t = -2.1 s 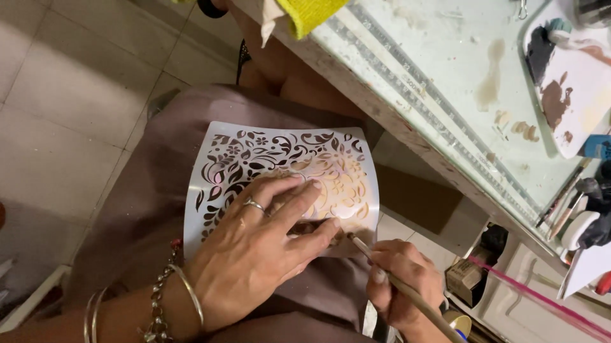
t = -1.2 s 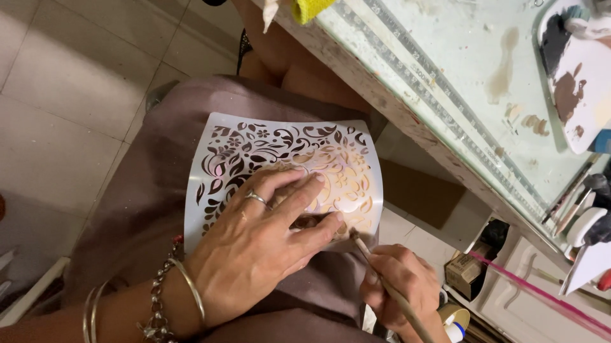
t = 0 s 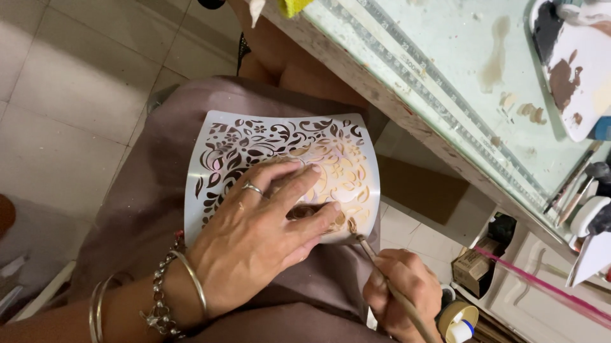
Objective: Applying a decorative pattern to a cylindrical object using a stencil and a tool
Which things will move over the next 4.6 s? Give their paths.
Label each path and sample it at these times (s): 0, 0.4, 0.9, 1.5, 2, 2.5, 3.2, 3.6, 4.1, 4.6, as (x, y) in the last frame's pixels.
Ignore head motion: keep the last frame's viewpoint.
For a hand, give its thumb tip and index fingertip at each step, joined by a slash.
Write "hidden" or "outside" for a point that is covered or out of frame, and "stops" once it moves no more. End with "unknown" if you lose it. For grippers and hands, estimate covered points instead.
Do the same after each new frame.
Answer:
wooden-handled stencil brush: (395, 290) (389, 289) (377, 286) (376, 288) (355, 296) (350, 296) (348, 297) (349, 298) (362, 300) (370, 301)
floral plastic stencil sheet: (283, 176) (283, 178) (282, 176) (283, 178) (283, 176) (285, 177) (286, 176) (288, 176) (289, 176) (295, 178)
left hand: (315, 241)/(332, 209) (314, 242)/(332, 210) (314, 240)/(331, 209) (318, 237)/(330, 210) (316, 235)/(331, 207) (314, 234)/(332, 207) (317, 235)/(333, 207) (321, 232)/(335, 209) (322, 235)/(336, 211) (326, 229)/(351, 214)
right hand: (374, 269)/(371, 259) (370, 267)/(373, 257) (356, 269)/(366, 255) (355, 266)/(362, 259) (342, 267)/(350, 254) (334, 269)/(345, 265) (333, 270)/(345, 265) (335, 269)/(344, 261) (346, 265)/(357, 261) (354, 264)/(363, 261)

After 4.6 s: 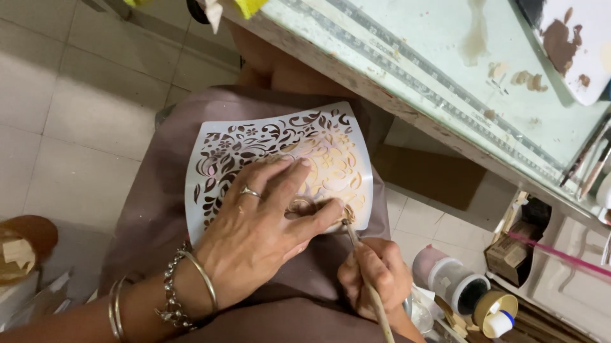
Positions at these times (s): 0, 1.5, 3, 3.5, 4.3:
left hand: (315, 220)/(336, 203) (321, 228)/(342, 206) (318, 230)/(340, 207) (320, 230)/(338, 208) (325, 232)/(338, 208)
right hand: (354, 254)/(361, 249) (339, 261)/(348, 253) (349, 256)/(358, 248) (354, 256)/(364, 245) (364, 258)/(373, 252)

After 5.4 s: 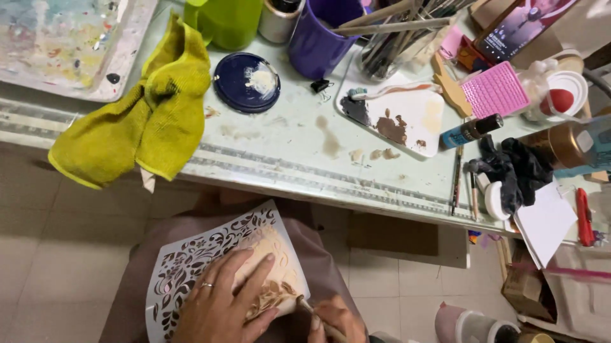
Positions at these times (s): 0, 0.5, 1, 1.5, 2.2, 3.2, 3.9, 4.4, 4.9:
wooden-handled stencil brush: (331, 331) (397, 153) (385, 148) (457, 114) (441, 103) (442, 151) (435, 141) (431, 149) (360, 296)
floral plastic stencil sheet: (227, 276) (231, 269) (231, 264) (231, 259) (230, 260) (229, 263) (228, 265) (231, 264) (227, 261)
right hand: (317, 310)/(313, 315) (377, 152)/(376, 157) (367, 151)/(366, 157) (442, 110)/(441, 116) (427, 106)/(424, 112) (425, 148)/(425, 152) (417, 138)/(416, 143) (418, 146)/(419, 148) (336, 286)/(335, 284)

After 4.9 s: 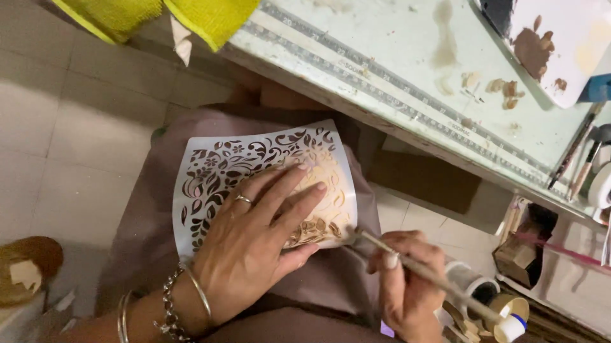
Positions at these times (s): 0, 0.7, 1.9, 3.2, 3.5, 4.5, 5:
wooden-handled stencil brush: (425, 272) (377, 282) (375, 286) (372, 301) (367, 300) (392, 292) (396, 283)
right hand: (395, 251)/(393, 248) (351, 262)/(358, 248) (354, 269)/(359, 256) (348, 277)/(362, 266) (342, 283)/(356, 264) (369, 275)/(382, 267) (364, 260)/(373, 250)

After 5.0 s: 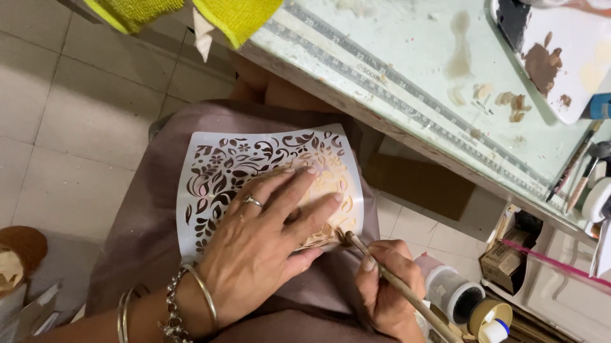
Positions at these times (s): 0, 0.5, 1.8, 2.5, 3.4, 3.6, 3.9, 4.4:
wooden-handled stencil brush: (401, 288) (405, 281) (403, 280) outside outside outside outside outside
cream-colored cylindrical object: (313, 200) (317, 200) (317, 199) (320, 210) (326, 202) stops
left hand: (326, 248)/(337, 199) (324, 248)/(352, 210) (322, 252)/(349, 208) (324, 245)/(353, 213) (332, 239)/(354, 209) stops
right hand: (369, 263)/(379, 254) (372, 256)/(385, 248) (369, 250)/(380, 242) outside (582, 93)/(572, 97) (581, 88)/(571, 94) (586, 85)/(575, 91) outside

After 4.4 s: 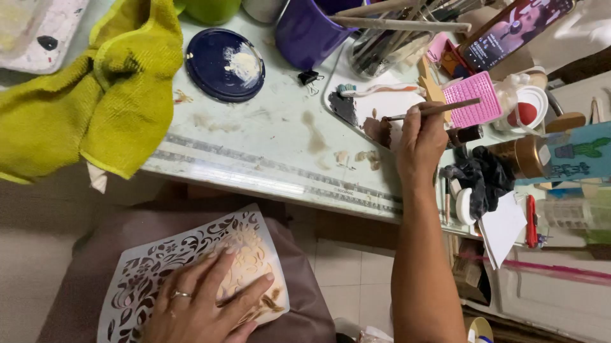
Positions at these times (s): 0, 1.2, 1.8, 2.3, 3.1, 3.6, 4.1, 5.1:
wooden-handled stencil brush: (432, 111) (410, 194) (331, 300) (331, 308) (327, 316) (319, 329) (335, 325) (307, 329)
floral plastic stencil sheet: (195, 281) (189, 284) (188, 282) (187, 282) (186, 283) (185, 285) (185, 292) (189, 284)
left hand: (254, 314)/(268, 275) (249, 322)/(260, 276) (250, 317)/(258, 273) (248, 321)/(258, 271) (247, 320)/(257, 275) (247, 319)/(256, 276) (244, 327)/(259, 276) (249, 325)/(255, 269)
right hand: (417, 109)/(416, 110) (413, 186)/(408, 196) (298, 292)/(302, 287) (299, 294)/(303, 288) (298, 304)/(303, 292) (291, 311)/(291, 303) (307, 307)/(305, 321) (284, 314)/(289, 303)

